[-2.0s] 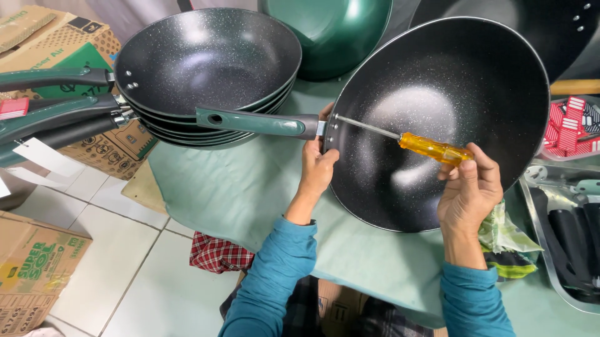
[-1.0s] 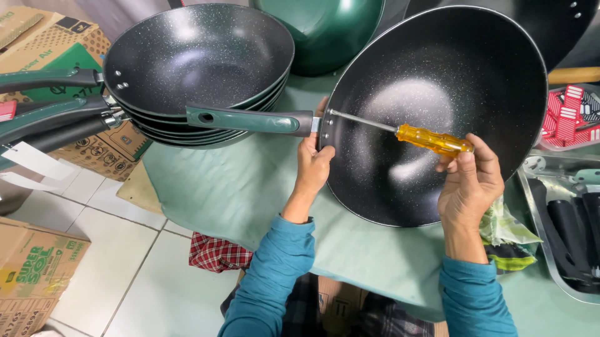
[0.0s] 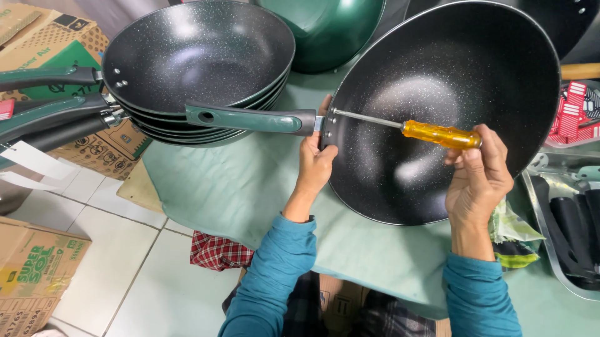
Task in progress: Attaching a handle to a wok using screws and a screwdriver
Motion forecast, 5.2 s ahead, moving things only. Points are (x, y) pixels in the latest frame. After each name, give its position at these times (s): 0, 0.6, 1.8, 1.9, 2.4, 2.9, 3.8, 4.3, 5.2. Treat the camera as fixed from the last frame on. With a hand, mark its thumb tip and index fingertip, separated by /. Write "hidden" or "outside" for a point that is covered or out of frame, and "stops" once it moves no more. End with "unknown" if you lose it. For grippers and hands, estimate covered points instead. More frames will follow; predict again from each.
yellow-handled screwdriver: (414, 129) (410, 127) (410, 128) (409, 131) (406, 130) (407, 130) (407, 127) (404, 126) (400, 130)
black speckled wok with green handle: (440, 112) (435, 112) (435, 114) (434, 115) (432, 112) stops
right hand: (469, 149)/(481, 129) (464, 150)/(479, 129) (468, 150)/(486, 125) (467, 149)/(474, 134) (466, 146)/(469, 135) (463, 148)/(468, 135) (459, 150)/(475, 128) (454, 151)/(470, 129) (455, 148)/(462, 134)

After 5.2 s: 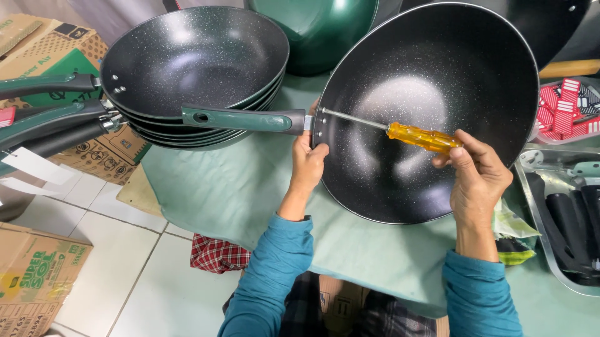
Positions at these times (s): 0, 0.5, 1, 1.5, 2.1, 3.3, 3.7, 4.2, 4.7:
left hand: (326, 149)/(329, 106) (325, 149)/(322, 105) (324, 151)/(322, 100) (325, 151)/(323, 101) (327, 152)/(322, 100) (325, 150)/(318, 148) (326, 150)/(329, 108) (325, 149)/(323, 103) (327, 148)/(332, 111)

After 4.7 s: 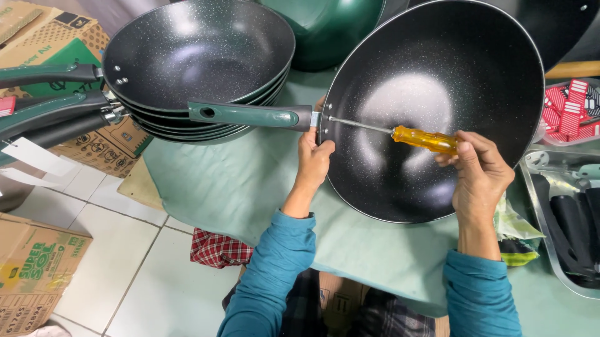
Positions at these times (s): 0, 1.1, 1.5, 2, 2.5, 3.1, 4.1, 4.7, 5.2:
left hand: (332, 146)/(338, 108) (328, 147)/(324, 100) (328, 146)/(326, 99) (329, 146)/(325, 99) (330, 146)/(336, 114) (329, 146)/(334, 112) (330, 146)/(337, 115) (332, 146)/(337, 107) (332, 147)/(337, 110)
right hand: (462, 144)/(461, 138) (456, 142)/(464, 131) (457, 147)/(466, 126) (455, 146)/(465, 124) (457, 142)/(463, 129) (456, 144)/(470, 127) (456, 148)/(466, 129) (454, 147)/(464, 126) (456, 144)/(457, 134)

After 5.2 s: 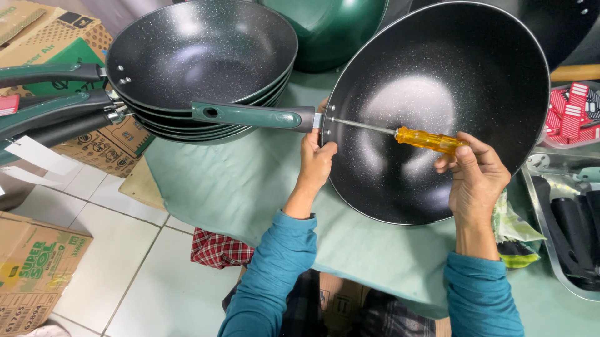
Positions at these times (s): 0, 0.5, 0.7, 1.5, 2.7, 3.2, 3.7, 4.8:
right hand: (460, 146)/(460, 136) (466, 150)/(473, 125) (463, 147)/(467, 128) (467, 148)/(463, 131) (465, 148)/(468, 129) (471, 143)/(464, 156) (459, 154)/(465, 130) (461, 146)/(459, 144)

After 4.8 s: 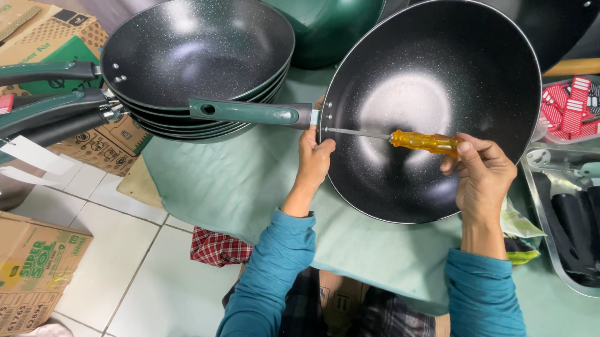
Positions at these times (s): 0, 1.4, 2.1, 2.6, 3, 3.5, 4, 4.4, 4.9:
yellow-handled screwdriver: (402, 139) (401, 137) (403, 138) (408, 130) (408, 132) (407, 132) (408, 132) (409, 135) (412, 130)
left hand: (332, 144)/(338, 114) (331, 144)/(333, 104) (332, 146)/(336, 105) (333, 148)/(329, 100) (333, 147)/(337, 107) (332, 147)/(330, 99) stops
right hand: (462, 142)/(460, 140) (460, 146)/(464, 132) (465, 144)/(464, 134) (468, 141)/(466, 132) (469, 141)/(467, 132) (468, 141)/(466, 132) (470, 141)/(470, 132) (467, 139)/(468, 134) (467, 144)/(488, 117)

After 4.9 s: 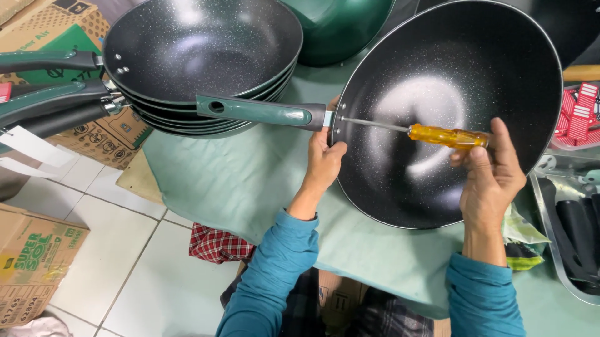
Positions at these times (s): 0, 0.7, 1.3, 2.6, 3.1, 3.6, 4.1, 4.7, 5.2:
right hand: (475, 148)/(498, 121) (479, 146)/(479, 138) (471, 147)/(483, 124) (471, 143)/(476, 137) (471, 145)/(483, 122) (473, 141)/(474, 137) (470, 142)/(471, 135) (471, 142)/(471, 136) (466, 147)/(479, 134)

